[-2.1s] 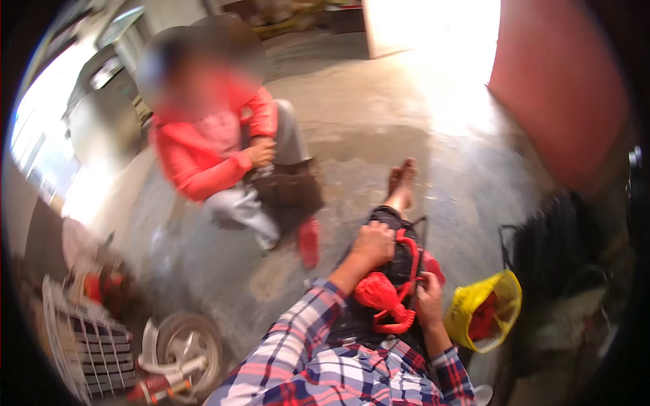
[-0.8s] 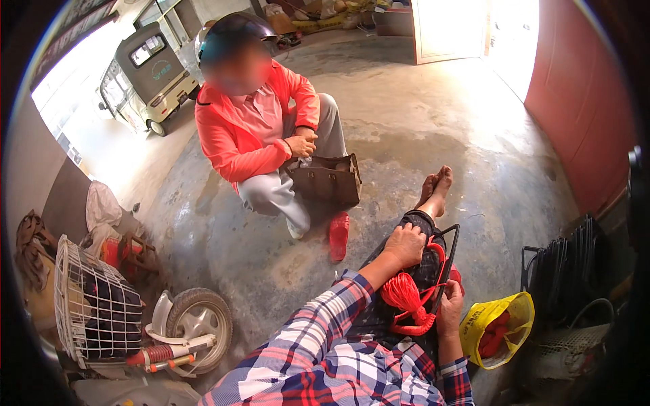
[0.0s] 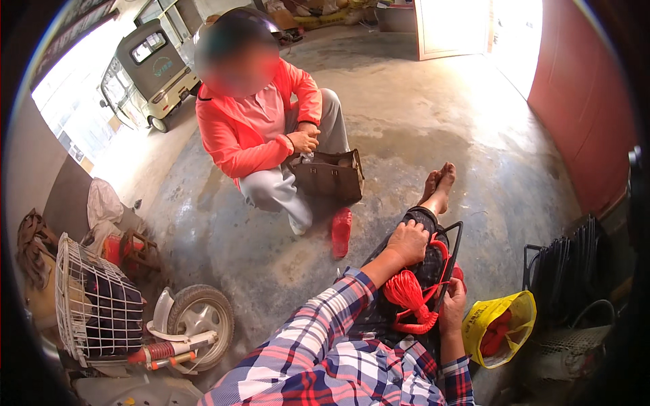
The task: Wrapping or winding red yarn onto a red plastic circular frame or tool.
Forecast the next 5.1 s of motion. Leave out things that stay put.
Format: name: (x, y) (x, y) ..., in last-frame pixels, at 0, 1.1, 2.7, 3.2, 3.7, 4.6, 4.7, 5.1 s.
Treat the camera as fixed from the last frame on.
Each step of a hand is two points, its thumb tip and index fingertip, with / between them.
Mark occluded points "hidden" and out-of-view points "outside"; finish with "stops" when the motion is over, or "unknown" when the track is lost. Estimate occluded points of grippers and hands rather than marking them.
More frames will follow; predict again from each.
black frame with ring, partly wrapped in red: (442, 274) (443, 274) (436, 283) (417, 264) (447, 286) (441, 278) stops
bundle of red yarn: (407, 292) (407, 292) (407, 292) (407, 292) (407, 292) (418, 305) (425, 309) (499, 321)
left hand: (424, 245)/(420, 238) (424, 244)/(421, 237) (443, 158)/(440, 152) (447, 185)/(444, 186) (445, 184)/(445, 171) (405, 307)/(415, 298) (412, 311)/(423, 300) (428, 300)/(430, 278)
right hand: (440, 287)/(443, 281) (441, 287)/(443, 280) (435, 287)/(437, 281) (438, 288)/(440, 283) (443, 289)/(445, 283) (425, 325)/(432, 307) (428, 325)/(433, 310) (519, 331)/(517, 315)

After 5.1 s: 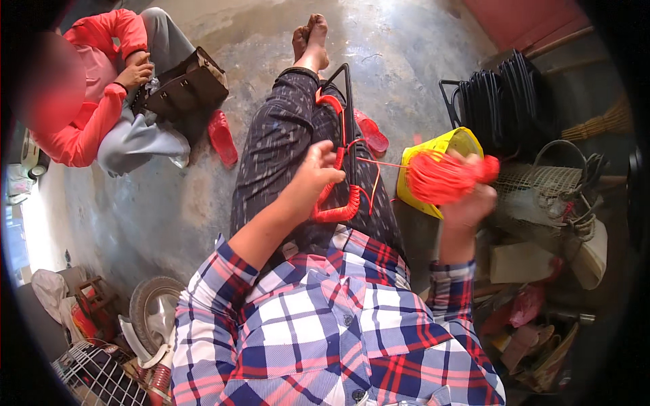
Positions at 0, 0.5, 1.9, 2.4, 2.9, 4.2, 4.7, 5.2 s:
bundle of red yarn: (447, 176) (412, 192) (424, 209) (417, 200) (370, 201) (360, 199) (523, 206) (415, 201)
left hand: (340, 173)/(333, 145) (349, 192)/(347, 161) (352, 188)/(354, 162) (346, 172)/(352, 162) (354, 167)/(357, 165) (336, 173)/(325, 180) (351, 169)/(343, 171) (344, 171)/(343, 177)
right hand: (480, 184)/(469, 163) (406, 187)/(406, 174) (417, 218)/(408, 195) (404, 190)/(402, 189) (354, 203)/(354, 196) (356, 206)/(362, 176) (549, 192)/(539, 176) (409, 196)/(405, 179)

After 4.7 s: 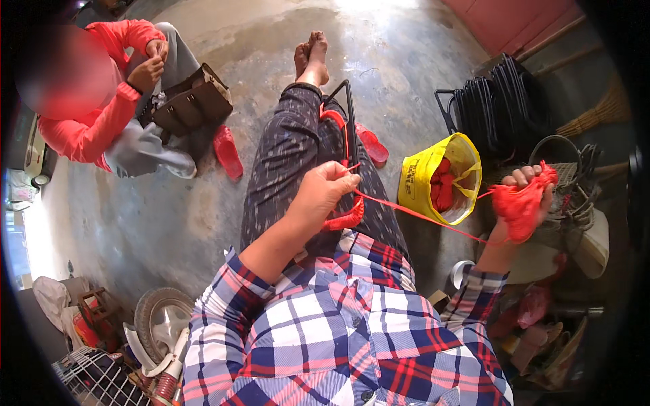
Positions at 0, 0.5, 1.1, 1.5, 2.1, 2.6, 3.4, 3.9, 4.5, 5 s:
black frame with ring, partly wrapped in red: (348, 152) (351, 153) (351, 152) (352, 159) (348, 154) (351, 153) (354, 155) (357, 156) (443, 95) (320, 114)
bundle of red yarn: (522, 201) (418, 204) (471, 220) (389, 224) (351, 192) (513, 216) (418, 255) (379, 189) (507, 192) (407, 186)
left hand: (358, 176)/(350, 178) (351, 178)/(349, 184) (355, 182)/(354, 181) (396, 233)/(401, 194) (335, 201)/(343, 176) (354, 191)/(353, 167) (357, 191)/(356, 166) (367, 198)/(351, 162) (288, 145)/(281, 128) (206, 140)/(235, 136)
right hand: (545, 186)/(535, 171) (413, 199)/(409, 184) (481, 201)/(475, 195) (412, 227)/(365, 204) (357, 206)/(357, 182) (526, 203)/(524, 190) (423, 267)/(413, 244) (362, 182)/(361, 174) (520, 180)/(517, 158) (401, 168)/(403, 162)

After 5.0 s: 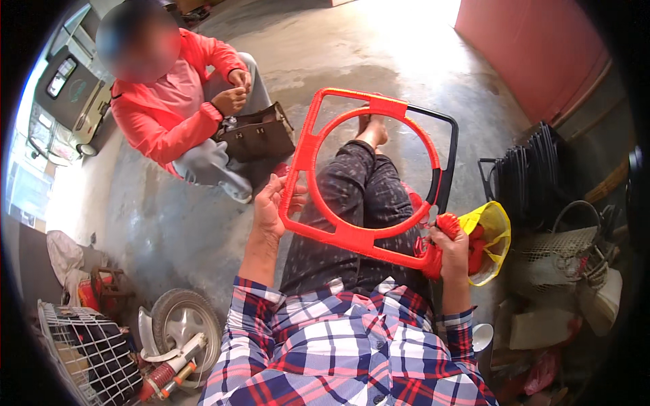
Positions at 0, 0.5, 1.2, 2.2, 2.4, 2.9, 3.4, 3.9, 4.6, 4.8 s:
black frame with ring, partly wrapped in red: (374, 173) (367, 178) (370, 180) (386, 189) (389, 191) (434, 198) (403, 202) (405, 208) (416, 213) (410, 220)
bundle of red yarn: (438, 244) (433, 246) (434, 247) (449, 253) (450, 254) (478, 256) (422, 257) (425, 275) (431, 282) (430, 281)
left hand: (272, 174)/(297, 177) (266, 185)/(294, 187) (270, 185)/(296, 188) (307, 188)/(320, 199) (314, 190)/(322, 199) (349, 204)/(342, 187) (382, 228)/(381, 221) (371, 117)/(374, 122) (361, 100)/(360, 109) (391, 153)/(381, 153)
right hand: (435, 227)/(436, 223) (427, 229)/(430, 226) (429, 230)/(431, 227) (454, 233)/(453, 231) (454, 235)/(454, 233) (490, 239)/(489, 234) (414, 242)/(417, 240) (423, 265)/(422, 261) (413, 280)/(416, 274) (423, 277)/(424, 272)

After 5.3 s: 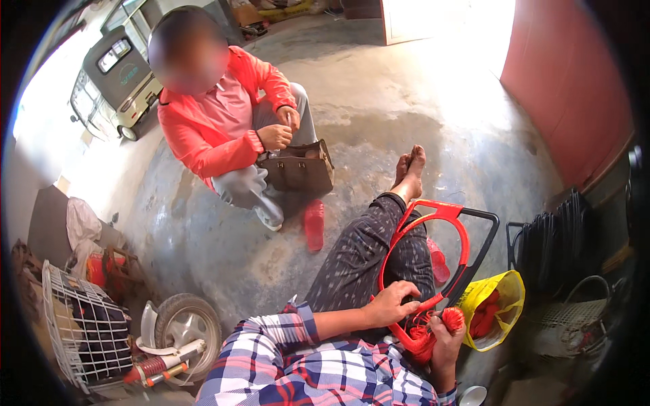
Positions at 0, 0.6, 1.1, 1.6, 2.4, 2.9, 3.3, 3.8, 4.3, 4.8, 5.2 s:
black frame with ring, partly wrapped in red: (432, 266) (428, 267) (428, 270) (420, 272) (420, 273) (425, 276) (425, 272) (425, 272) (426, 272) (421, 267) (415, 268)
bundle of red yarn: (435, 332) (428, 332) (430, 331) (429, 326) (424, 328) (426, 331) (429, 328) (428, 329) (428, 328) (442, 315) (436, 311)
left hand: (417, 301)/(416, 290) (429, 308)/(428, 308) (432, 308)/(428, 307) (426, 304)/(424, 302) (427, 310)/(437, 273) (424, 300)/(426, 281) (419, 306)/(418, 310) (419, 305)/(418, 310) (419, 306)/(418, 310) (431, 295)/(428, 302) (419, 296)/(418, 301)
right hand: (435, 318)/(438, 315) (422, 318)/(427, 318) (428, 316)/(432, 321) (422, 314)/(424, 315) (413, 320)/(418, 317) (418, 320)/(421, 318) (421, 316)/(424, 320) (421, 315)/(426, 319) (420, 316)/(426, 321) (434, 303)/(436, 304) (424, 306)/(426, 304)

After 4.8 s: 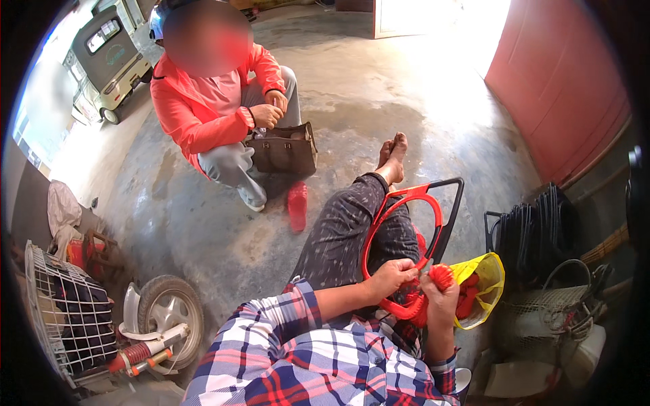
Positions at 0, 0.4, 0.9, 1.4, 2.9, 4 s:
black frame with ring, partly wrapped in red: (409, 244) (403, 244) (406, 258) (407, 249) (420, 246) (411, 248)
bundle of red yarn: (432, 289) (425, 286) (417, 308) (439, 295) (419, 291) (458, 346)
left hand: (418, 272)/(416, 279) (407, 273)/(405, 278) (401, 290)/(400, 297) (404, 271)/(401, 278) (415, 271)/(414, 275) (406, 279)/(409, 284)
right hand: (423, 278)/(425, 279) (413, 281)/(415, 279) (405, 303)/(411, 301) (431, 282)/(434, 281) (417, 304)/(435, 273) (457, 339)/(462, 334)

